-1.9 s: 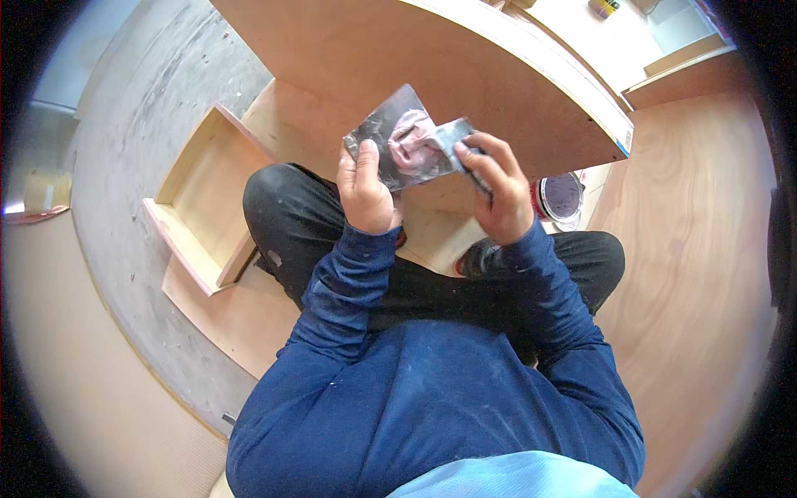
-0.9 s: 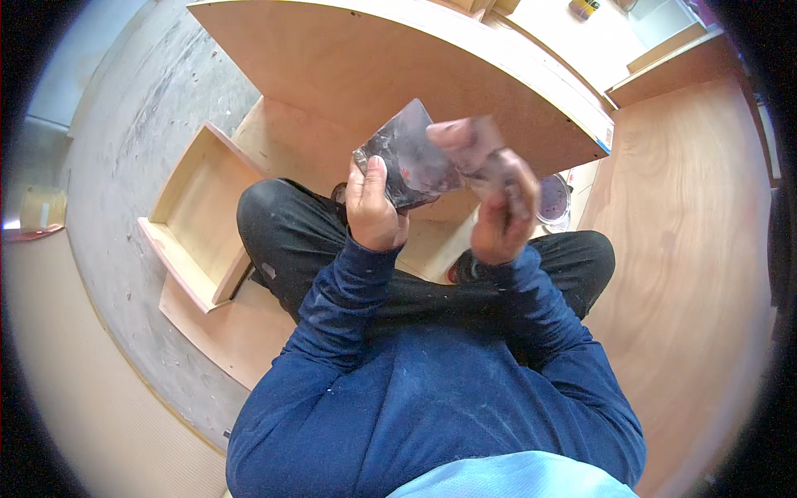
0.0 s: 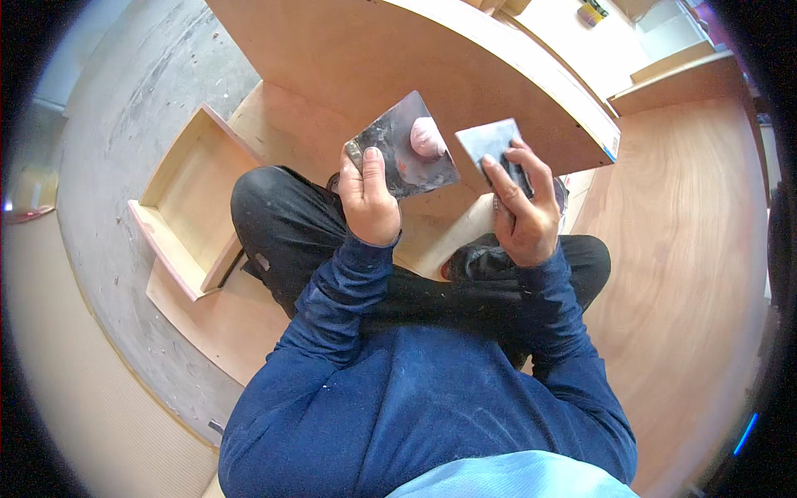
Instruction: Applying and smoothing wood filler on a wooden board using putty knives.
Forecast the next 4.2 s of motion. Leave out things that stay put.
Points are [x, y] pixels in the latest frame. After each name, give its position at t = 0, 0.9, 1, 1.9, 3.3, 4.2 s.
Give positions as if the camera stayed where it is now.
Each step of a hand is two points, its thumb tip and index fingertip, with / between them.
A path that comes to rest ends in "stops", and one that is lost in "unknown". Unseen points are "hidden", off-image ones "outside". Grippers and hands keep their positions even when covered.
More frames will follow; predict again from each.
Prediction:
flat metal putty scraper: [497, 156] [509, 162] [485, 177] [477, 154] [472, 184] [469, 163]
left hand: [369, 152]/[376, 141] [356, 148]/[364, 134] [362, 156]/[365, 143] [376, 158]/[384, 144] [369, 161]/[365, 150] [380, 162]/[387, 153]
right hand: [497, 189]/[489, 160] [525, 175]/[520, 162] [511, 181]/[504, 172] [497, 185]/[507, 161] [499, 182]/[492, 177] [476, 189]/[485, 172]

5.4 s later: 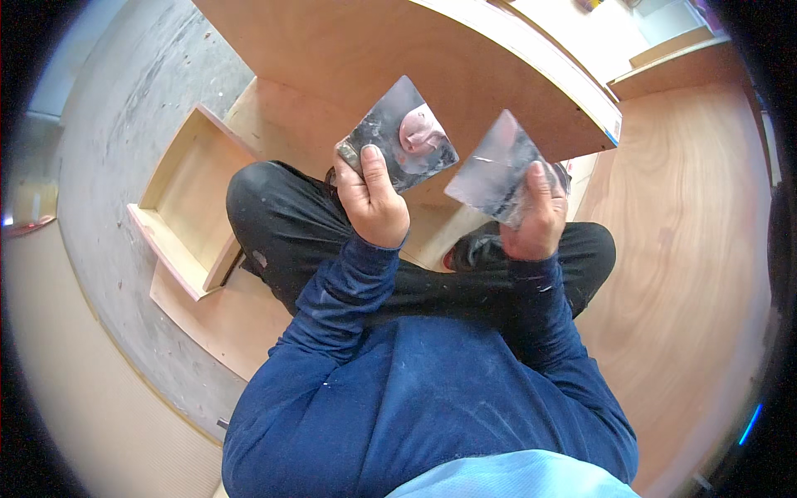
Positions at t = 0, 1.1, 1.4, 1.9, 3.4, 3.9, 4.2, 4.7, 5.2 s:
flat metal putty scraper: [397, 134] [412, 144] [417, 81] [479, 15] outside outside outside stops
flat metal putty scraper: [501, 169] [473, 194] [562, 162] [606, 128] [474, 10] [474, 15] [458, 18] [495, 33] [515, 49]
left hand: [364, 149]/[371, 137] [374, 149]/[379, 133] [377, 72]/[389, 51] outside outside outside outside stops
right hand: [528, 167]/[518, 157] [484, 200]/[476, 177] [579, 187]/[578, 156] [607, 152]/[601, 101] [498, 29]/[469, 14] [521, 22]/[486, 11] [488, 10]/[455, 5] [528, 41]/[494, 28] [535, 63]/[507, 44]

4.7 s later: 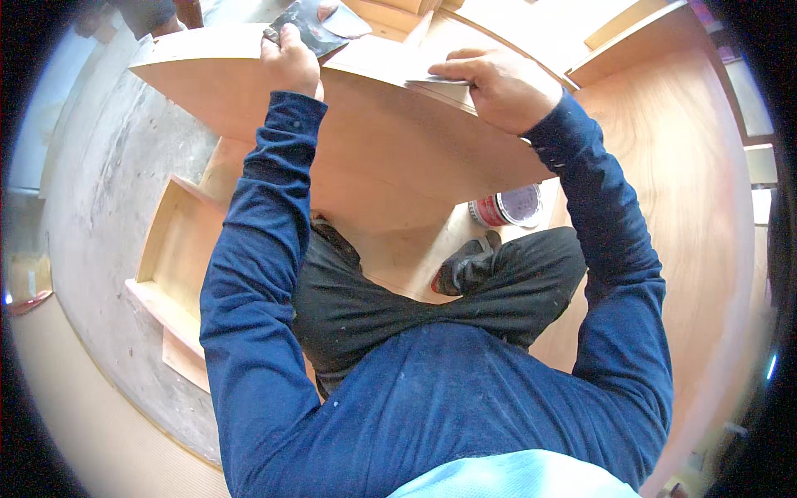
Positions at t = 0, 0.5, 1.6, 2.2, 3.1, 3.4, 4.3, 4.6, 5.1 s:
flat metal putty scraper: [316, 25] [316, 27] [306, 29] [305, 29] [304, 30] [325, 26] [304, 24] [302, 24] [293, 28]
flat metal putty scraper: [438, 81] [459, 94] [493, 116] [535, 157] [541, 163] [558, 159] [373, 64] [413, 68] [516, 109]
left hand: [283, 25]/[289, 19] [285, 25]/[288, 22] [275, 29]/[274, 25] [275, 28]/[277, 24] [276, 27]/[272, 26] [292, 20]/[295, 16] [280, 19]/[282, 18] [275, 21]/[279, 19] [265, 24]/[271, 17]
right hand: [472, 83]/[436, 76] [481, 106]/[451, 90] [510, 136]/[494, 103] [549, 178]/[541, 151] [555, 182]/[551, 159] [574, 181]/[563, 148] [418, 59]/[374, 57] [447, 77]/[414, 72] [537, 124]/[512, 118]

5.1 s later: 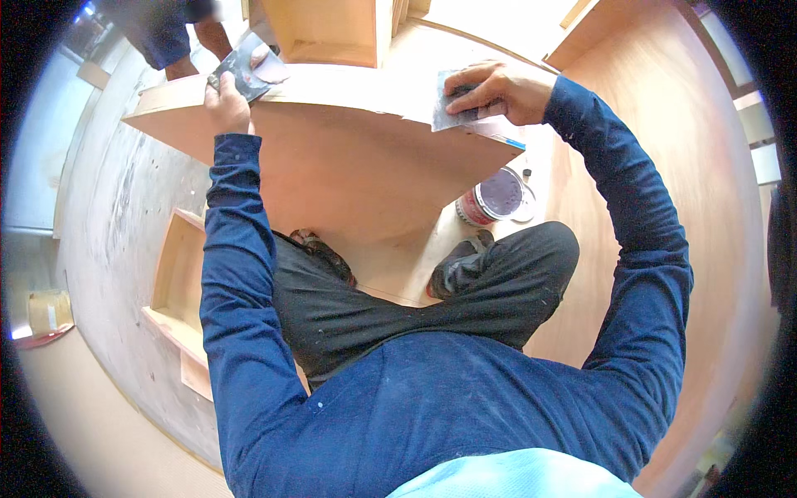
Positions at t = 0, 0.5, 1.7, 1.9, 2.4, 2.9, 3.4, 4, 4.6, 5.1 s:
flat metal putty scraper: [248, 70] [244, 72] [322, 75] [261, 46] [269, 47] [267, 48] [260, 48] [337, 75] [272, 38] [274, 42]
flat metal putty scraper: [456, 101] [527, 125] [387, 81] [430, 100] [319, 109] [511, 143] [536, 133] [390, 88] [492, 189] [373, 148]
left hand: [222, 72]/[228, 64] [218, 78]/[222, 69] [290, 81]/[304, 60] [225, 60]/[236, 39] [244, 49]/[247, 40] [243, 47]/[249, 41] [235, 53]/[241, 38] [302, 79]/[324, 58] [248, 36]/[259, 28] [250, 42]/[260, 33]
right hand: [483, 111]/[451, 111] [547, 145]/[524, 138] [407, 103]/[375, 69] [452, 124]/[414, 93] [338, 165]/[336, 141] [513, 192]/[503, 156] [558, 164]/[543, 124] [386, 96]/[379, 60] [484, 199]/[505, 178] [373, 177]/[386, 137]

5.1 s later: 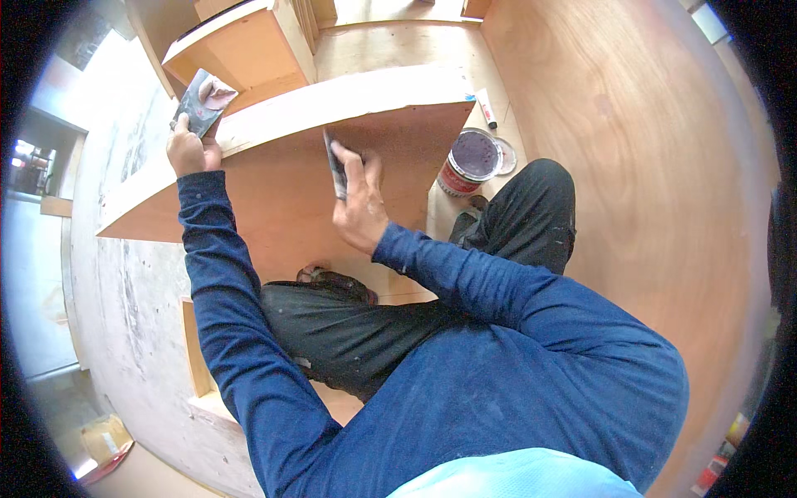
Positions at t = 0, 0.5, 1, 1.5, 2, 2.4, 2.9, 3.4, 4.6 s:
flat metal putty scraper: [204, 103] [202, 100] [203, 99] [204, 99] [202, 101] [196, 102] [257, 93] [215, 113] [167, 152]
flat metal putty scraper: [335, 162] [429, 149] [334, 91] [275, 128] [439, 93] [503, 70] [290, 43] [265, 63] [213, 140]
left hand: [182, 113]/[187, 101] [180, 112]/[184, 99] [184, 111]/[186, 102] [184, 113]/[185, 104] [182, 113]/[184, 102] [177, 117]/[181, 103] [229, 111]/[237, 89] [188, 130]/[191, 115] [147, 171]/[148, 162]
right hand: [347, 188]/[343, 146] [417, 175]/[432, 134] [370, 100]/[319, 82] [293, 123]/[269, 137] [471, 96]/[440, 102] [506, 68]/[481, 67] [313, 60]/[296, 23] [305, 46]/[257, 55] [233, 121]/[227, 121]

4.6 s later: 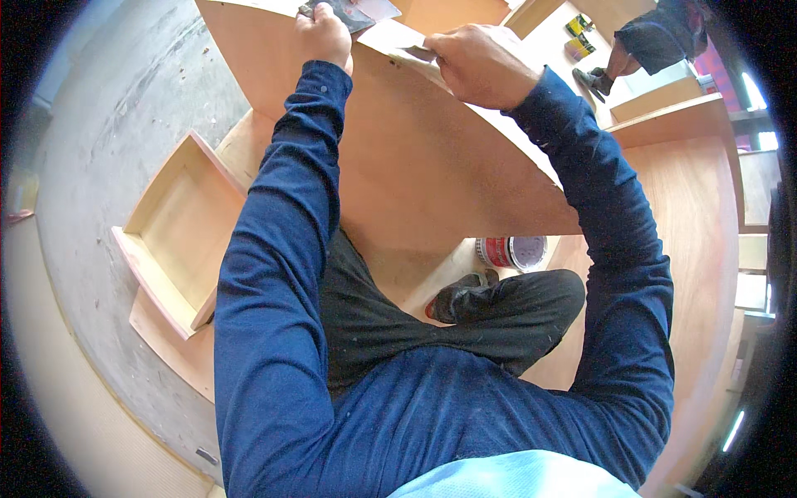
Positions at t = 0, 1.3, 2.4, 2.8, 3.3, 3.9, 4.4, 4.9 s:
flat metal putty scraper: [349, 10] [341, 7] [338, 4] [357, 0] [274, 5] [246, 19] [249, 27] [224, 30]
flat metal putty scraper: [418, 52] [405, 57] outside [384, 0] [348, 29] [356, 33] [395, 21] [324, 30]
left hand: [318, 2]/outside outside outside outside [234, 21]/[241, 14] [215, 36]/[213, 31] [224, 43]/[222, 36] [201, 55]/[204, 46]
right hand: [454, 61]/[446, 55] [429, 64]/[421, 54] [427, 2]/outside [417, 4]/outside [375, 32]/[345, 25] [379, 38]/[351, 24] [399, 27]/[389, 19] [350, 39]/[329, 30]

